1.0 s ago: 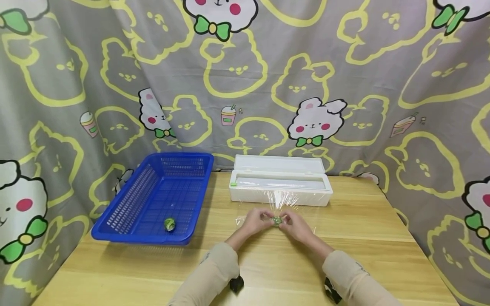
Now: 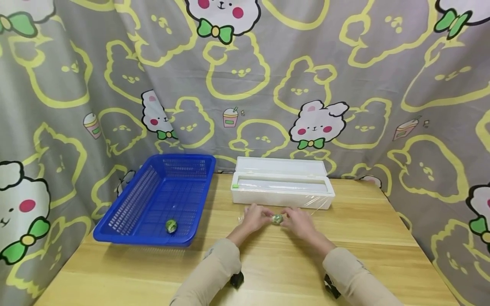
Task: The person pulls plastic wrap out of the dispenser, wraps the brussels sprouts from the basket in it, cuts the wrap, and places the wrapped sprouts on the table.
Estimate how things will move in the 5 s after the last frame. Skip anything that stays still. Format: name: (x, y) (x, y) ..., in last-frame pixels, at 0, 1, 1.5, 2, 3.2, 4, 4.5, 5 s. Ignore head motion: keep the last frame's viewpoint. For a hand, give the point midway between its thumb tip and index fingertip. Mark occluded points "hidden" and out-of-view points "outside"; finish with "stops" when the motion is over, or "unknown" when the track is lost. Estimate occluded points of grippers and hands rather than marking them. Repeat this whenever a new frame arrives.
sheet of clear plastic wrap: (279, 213) (272, 212) (270, 212) (273, 213) (251, 214) stops
small green slide cutter: (235, 186) (235, 186) (235, 186) (235, 186) (235, 188) (236, 187) (250, 187) (326, 192)
left hand: (274, 220) (261, 213) (249, 194) (240, 187) (237, 190) stops
right hand: (281, 221) (281, 214) (281, 214) (281, 215) (238, 187) (239, 188) (253, 189) (328, 193)

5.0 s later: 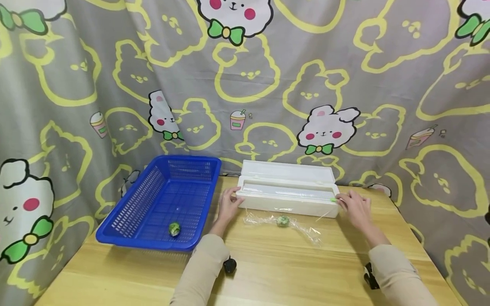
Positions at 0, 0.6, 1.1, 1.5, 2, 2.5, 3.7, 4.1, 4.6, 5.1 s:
left hand: (242, 194) (242, 194) (245, 194) (249, 198) (249, 204) (244, 212) (252, 225) (252, 225) (261, 222) (280, 227)
right hand: (337, 200) (344, 202) (333, 199) (332, 205) (333, 212) (333, 220) (320, 239) (323, 238) (323, 229) (295, 224)

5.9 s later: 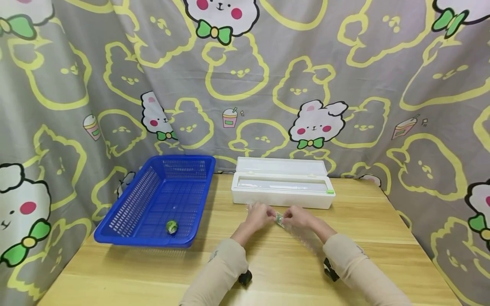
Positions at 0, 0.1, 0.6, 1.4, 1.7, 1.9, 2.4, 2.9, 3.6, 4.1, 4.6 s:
green brussels sprout: (279, 219) (279, 219) (278, 235) (275, 248) (275, 247) (275, 247) (273, 247) (276, 253) stops
sheet of clear plastic wrap: (282, 222) (282, 223) (280, 241) (274, 255) (273, 256) (273, 256) (274, 248) (276, 244) stops
left hand: (276, 221) (277, 222) (276, 235) (275, 248) (275, 248) (275, 248) (275, 248) (275, 249) (276, 245) (274, 236) (276, 244)
right hand: (284, 225) (284, 226) (286, 243) (280, 256) (276, 265) (273, 269) (275, 258) (280, 248) stops

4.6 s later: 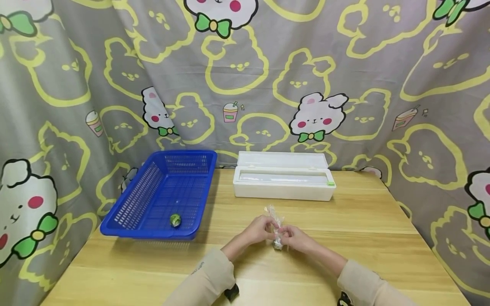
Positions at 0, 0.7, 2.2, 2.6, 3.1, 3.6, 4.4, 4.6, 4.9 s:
sheet of clear plastic wrap: (277, 235) (276, 237) (279, 239) (278, 242) (278, 243) stops

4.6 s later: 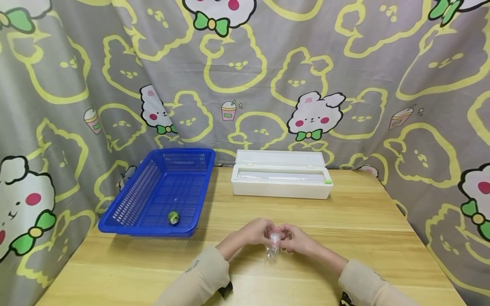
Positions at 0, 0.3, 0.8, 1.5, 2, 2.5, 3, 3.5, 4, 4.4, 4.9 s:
green brussels sprout: (275, 240) (275, 240) (274, 239) (276, 240) (275, 239) (283, 228) (276, 235) (272, 234) stops
sheet of clear plastic wrap: (274, 244) (274, 243) (274, 241) (276, 241) (275, 241) (283, 228) (276, 234) (272, 234) stops
left hand: (277, 243) (276, 243) (274, 245) (276, 245) (276, 244) (278, 224) (277, 235) (275, 236) (273, 237) (273, 240) (272, 241)
right hand: (276, 241) (275, 244) (275, 241) (276, 243) (276, 237) (282, 232) (277, 237) (271, 235) (272, 234) (271, 238) (272, 240)

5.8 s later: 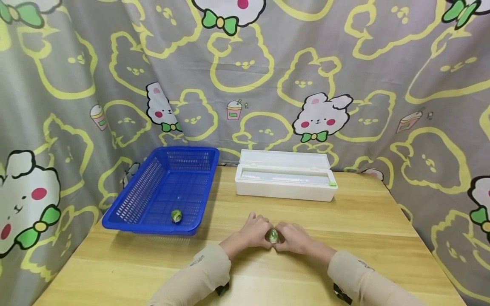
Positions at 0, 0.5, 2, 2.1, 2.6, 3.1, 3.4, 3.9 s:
green brussels sprout: (273, 236) (273, 236) (348, 218) stops
sheet of clear plastic wrap: (273, 236) (273, 236) (348, 218) stops
left hand: (273, 242) (273, 242) (257, 221) (257, 217) (253, 187) (250, 177) stops
right hand: (275, 242) (271, 239) (348, 221) (348, 220) (343, 194) (326, 181) (322, 184) (324, 180)

